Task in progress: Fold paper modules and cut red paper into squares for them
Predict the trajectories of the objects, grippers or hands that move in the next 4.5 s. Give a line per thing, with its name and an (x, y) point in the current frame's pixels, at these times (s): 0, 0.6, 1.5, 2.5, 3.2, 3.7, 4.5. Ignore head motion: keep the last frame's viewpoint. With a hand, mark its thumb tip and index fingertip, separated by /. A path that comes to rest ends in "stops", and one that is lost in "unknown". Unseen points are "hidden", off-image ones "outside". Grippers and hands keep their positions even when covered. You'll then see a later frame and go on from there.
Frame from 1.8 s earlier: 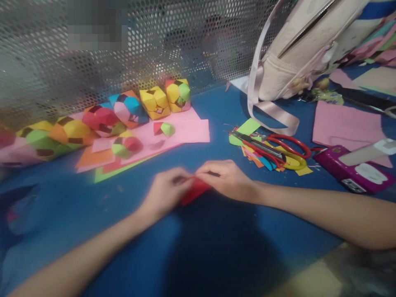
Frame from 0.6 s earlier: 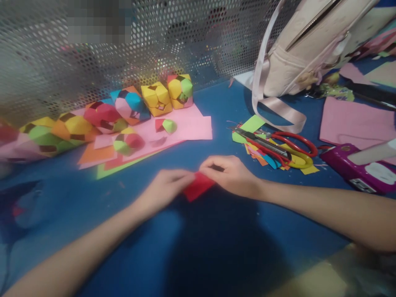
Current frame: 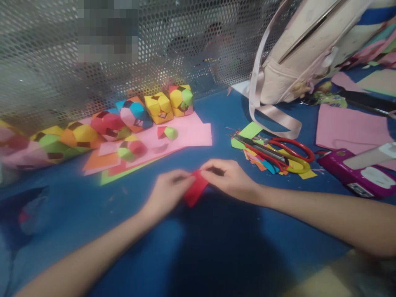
folded red paper: (196, 188) (198, 194) (186, 174) (194, 183) (198, 195) (201, 194) (204, 195)
left hand: (195, 178)/(195, 183) (198, 183)/(197, 189) (175, 186)/(169, 181) (189, 179)/(182, 183) (193, 189)/(187, 190) (195, 189)/(188, 190) (199, 186)/(197, 188)
right hand: (203, 172)/(201, 178) (200, 179)/(198, 180) (201, 169)/(198, 168) (198, 176)/(196, 175) (202, 189)/(200, 191) (201, 182)/(199, 186) (203, 181)/(202, 189)

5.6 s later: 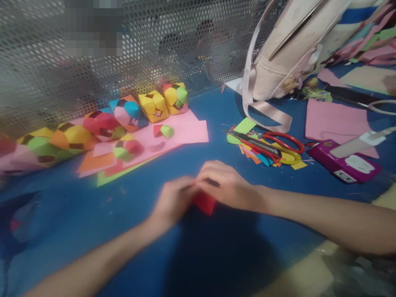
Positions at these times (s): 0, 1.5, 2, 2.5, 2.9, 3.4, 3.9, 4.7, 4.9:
folded red paper: (204, 200) (197, 175) (196, 181) (196, 185) (193, 179) (192, 178) (195, 184) stops
left hand: (202, 186)/(208, 191) (190, 177)/(186, 178) (195, 181)/(188, 180) (197, 181)/(193, 182) (194, 177)/(191, 178) (194, 175)/(189, 177) (196, 178)/(195, 181) (195, 176)/(198, 183) (195, 176)/(198, 182)
right hand: (199, 182)/(199, 189) (196, 181)/(195, 171) (198, 179)/(194, 170) (201, 175)/(203, 177) (205, 161)/(202, 154) (213, 153)/(209, 142) (204, 173)/(203, 180) (228, 131)/(221, 129) (200, 175)/(203, 170)

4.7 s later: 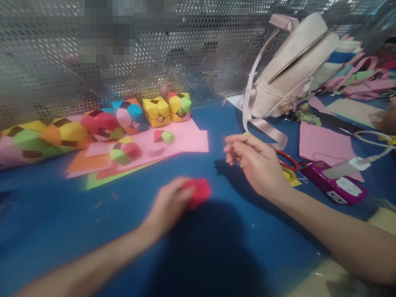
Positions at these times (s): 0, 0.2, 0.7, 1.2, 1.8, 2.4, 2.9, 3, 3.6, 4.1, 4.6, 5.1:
left hand: (195, 186)/(197, 193) (195, 186)/(197, 193) (192, 184)/(199, 189) (192, 186)/(198, 187) (194, 185)/(197, 189) (192, 185)/(198, 188) (192, 182)/(195, 184) (188, 180)/(191, 183) (191, 183)/(195, 188) (193, 185)/(195, 189) (195, 186)/(195, 193) (196, 187)/(197, 194)
right hand: (233, 144)/(225, 141) (201, 186)/(204, 180) (206, 188)/(200, 191) (201, 186)/(200, 187) (202, 185)/(202, 189) (203, 182)/(203, 193) (200, 184)/(198, 183) (199, 184)/(200, 184) (201, 182)/(201, 189) (202, 183)/(202, 191) (200, 183)/(198, 190) (201, 186)/(201, 193)

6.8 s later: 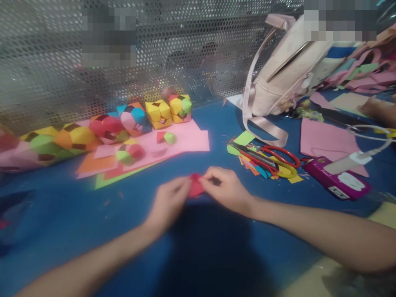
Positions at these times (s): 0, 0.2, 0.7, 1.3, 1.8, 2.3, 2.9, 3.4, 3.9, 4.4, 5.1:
left hand: (192, 180)/(197, 191) (193, 182)/(196, 182) (191, 181)/(194, 184) (197, 188)/(196, 178) (194, 187)/(196, 180) (192, 183)/(198, 182) (190, 181)/(193, 183) (194, 182)/(195, 179) (192, 184)/(189, 187) (196, 184)/(194, 182) (192, 181)/(194, 181)

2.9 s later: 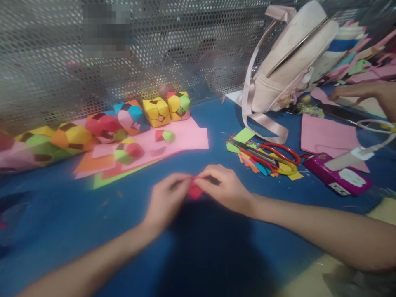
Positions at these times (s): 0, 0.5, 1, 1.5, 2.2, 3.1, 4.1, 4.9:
left hand: (189, 180)/(192, 181) (194, 181)/(194, 177) (191, 183)/(188, 186) (196, 183)/(194, 180) (192, 180)/(193, 180) (192, 181)/(196, 181) (197, 184)/(201, 185) (194, 181)/(194, 180)

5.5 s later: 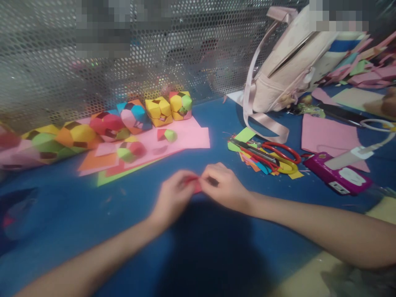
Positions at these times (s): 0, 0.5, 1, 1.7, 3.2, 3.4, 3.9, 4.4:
right hand: (203, 178)/(208, 188) (249, 128)/(255, 138) (336, 79)/(370, 29) (199, 178)/(203, 184) (202, 176)/(203, 182) (202, 175)/(204, 183) (202, 177)/(205, 186) (201, 179)/(203, 185)

